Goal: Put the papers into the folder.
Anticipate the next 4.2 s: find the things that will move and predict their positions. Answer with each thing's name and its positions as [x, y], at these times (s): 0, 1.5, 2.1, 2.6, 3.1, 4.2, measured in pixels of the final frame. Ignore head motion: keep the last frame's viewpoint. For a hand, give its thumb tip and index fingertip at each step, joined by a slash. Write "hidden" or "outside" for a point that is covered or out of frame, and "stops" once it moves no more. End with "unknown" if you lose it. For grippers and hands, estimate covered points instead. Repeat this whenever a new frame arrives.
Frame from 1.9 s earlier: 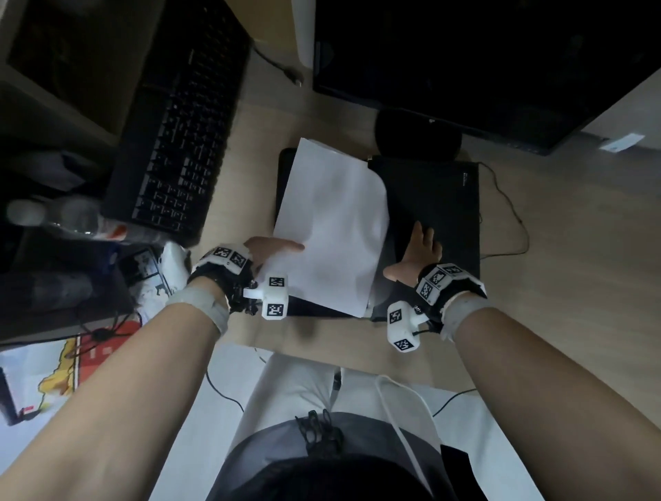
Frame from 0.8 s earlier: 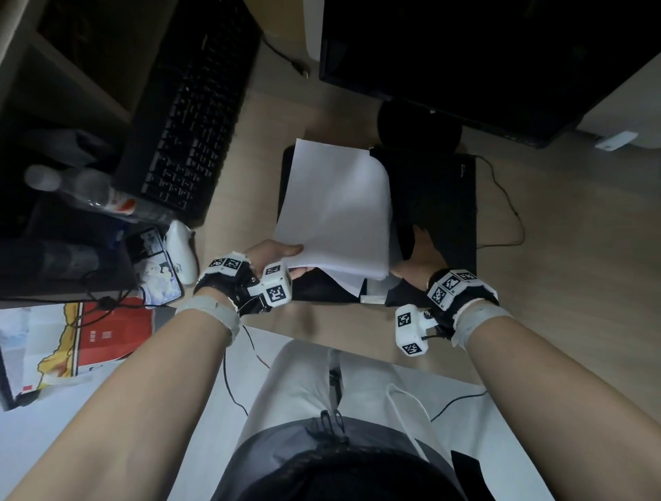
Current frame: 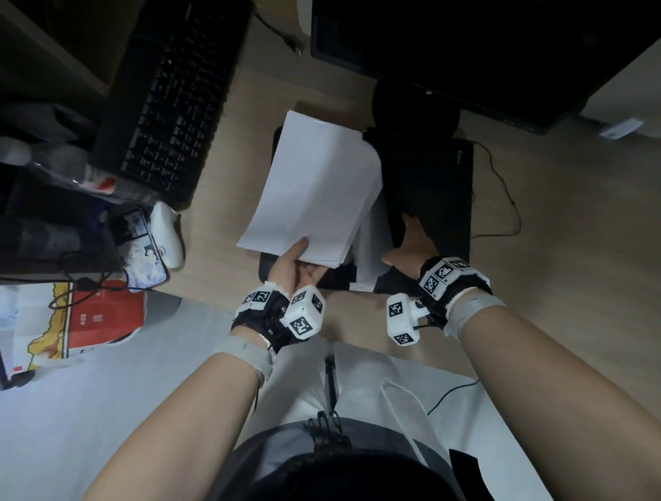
stack of white papers: [315, 191] [335, 211] [343, 206] [375, 208] [381, 174] hidden
black document folder: [418, 214] [414, 212] [417, 216] [419, 217] [422, 216] [410, 231]
left hand: [312, 244]/[316, 245] [316, 224]/[301, 227] [329, 196]/[296, 205] [402, 178]/[360, 172] [411, 180]/[382, 191] [409, 142]/[396, 166]
right hand: [385, 258]/[405, 214] [378, 260]/[400, 213] [427, 218]/[467, 204] [446, 204]/[475, 196] [458, 205]/[462, 199] [458, 214]/[454, 224]

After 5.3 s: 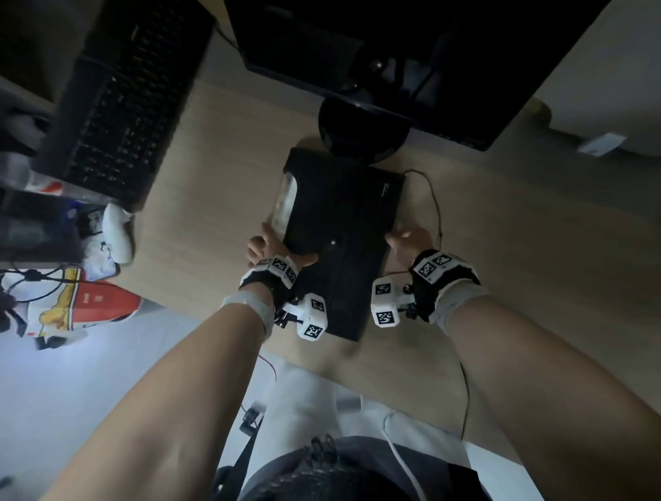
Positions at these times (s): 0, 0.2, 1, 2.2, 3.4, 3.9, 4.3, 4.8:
black document folder: [333, 244] [334, 244] [347, 249] [326, 245] [329, 250] [315, 242] [318, 241] [324, 240]
left hand: [317, 256]/[266, 226] [319, 258]/[270, 229] [335, 264]/[286, 219] [343, 249]/[326, 255] [360, 278]/[357, 280] [336, 258]/[327, 254] [322, 240]/[324, 238] [329, 248]/[325, 240]
right hand: [389, 234]/[392, 241] [430, 236]/[469, 235] [386, 202]/[371, 192] [299, 275]/[298, 277] [311, 330]/[305, 323] [298, 310]/[294, 297] [296, 286]/[295, 274] [331, 294]/[324, 304]

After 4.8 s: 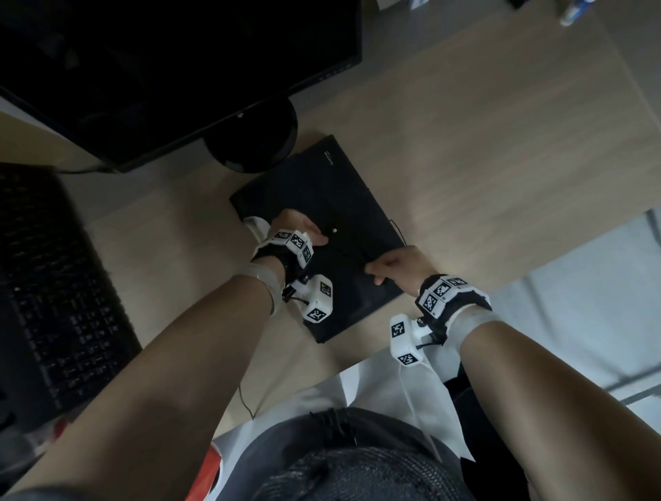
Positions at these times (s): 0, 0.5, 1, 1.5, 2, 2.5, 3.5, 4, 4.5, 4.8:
black document folder: [319, 234] [327, 234] [328, 234] [324, 242] [318, 240] [323, 235] [326, 235] [326, 235] [326, 221] [332, 221]
left hand: [329, 237]/[319, 235] [343, 237]/[313, 238] [336, 214]/[345, 242] [342, 215]/[351, 225] [314, 221]/[311, 228] [329, 231]/[317, 227] [295, 252]/[256, 255] [303, 239]/[283, 253] [297, 215]/[266, 217] [294, 224]/[270, 234]
right hand: [367, 264]/[370, 276] [410, 223]/[408, 236] [363, 207]/[361, 213] [350, 253]/[351, 252] [356, 257]/[364, 269] [384, 231]/[389, 243] [355, 171]/[345, 180] [311, 194]/[314, 200] [329, 261]/[329, 262] [393, 242]/[399, 244]

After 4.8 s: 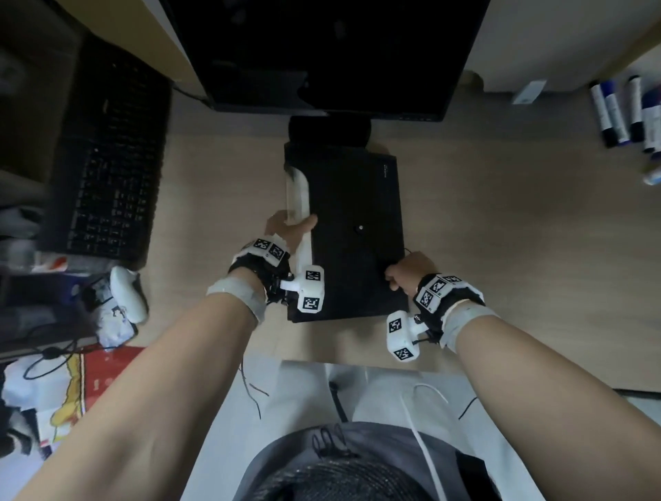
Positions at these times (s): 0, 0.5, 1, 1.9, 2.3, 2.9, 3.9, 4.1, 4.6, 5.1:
black document folder: [346, 231] [353, 255] [348, 228] [345, 242] [334, 231] [336, 249] [329, 249] [329, 247] [334, 251] [367, 235]
left hand: [314, 215]/[292, 214] [332, 236]/[309, 225] [320, 210]/[291, 199] [315, 226]/[286, 213] [310, 220]/[282, 213] [316, 229]/[288, 214] [301, 236]/[273, 225] [304, 234]/[277, 225] [302, 236]/[276, 232] [328, 228]/[316, 225]
right hand: [386, 278]/[390, 282] [356, 217]/[357, 227] [391, 241]/[389, 245] [385, 232]/[386, 247] [350, 245]/[352, 250] [351, 218]/[354, 221] [357, 232]/[358, 238] [338, 242]/[341, 248] [354, 265]/[367, 283] [418, 229]/[412, 260]

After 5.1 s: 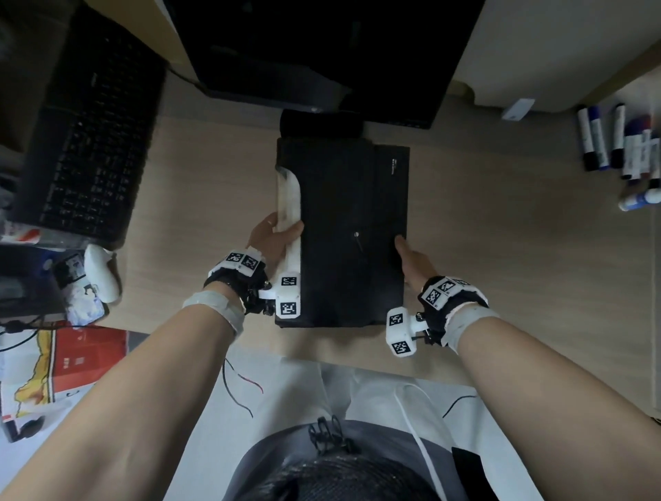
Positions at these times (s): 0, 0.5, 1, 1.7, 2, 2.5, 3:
black document folder: [343, 233] [424, 232] [481, 197] [554, 183] [574, 186] [595, 193] [629, 198]
left hand: [306, 223]/[296, 220] [397, 211]/[369, 208] [420, 214]/[405, 217] [498, 199]/[487, 203] [517, 204]/[509, 207] [540, 207]/[519, 214] [521, 191]/[521, 193]
right hand: [396, 232]/[389, 263] [466, 244]/[465, 266] [522, 208]/[514, 229] [586, 212]/[580, 220] [600, 221]/[601, 223] [607, 226]/[623, 226] [592, 182]/[581, 173]

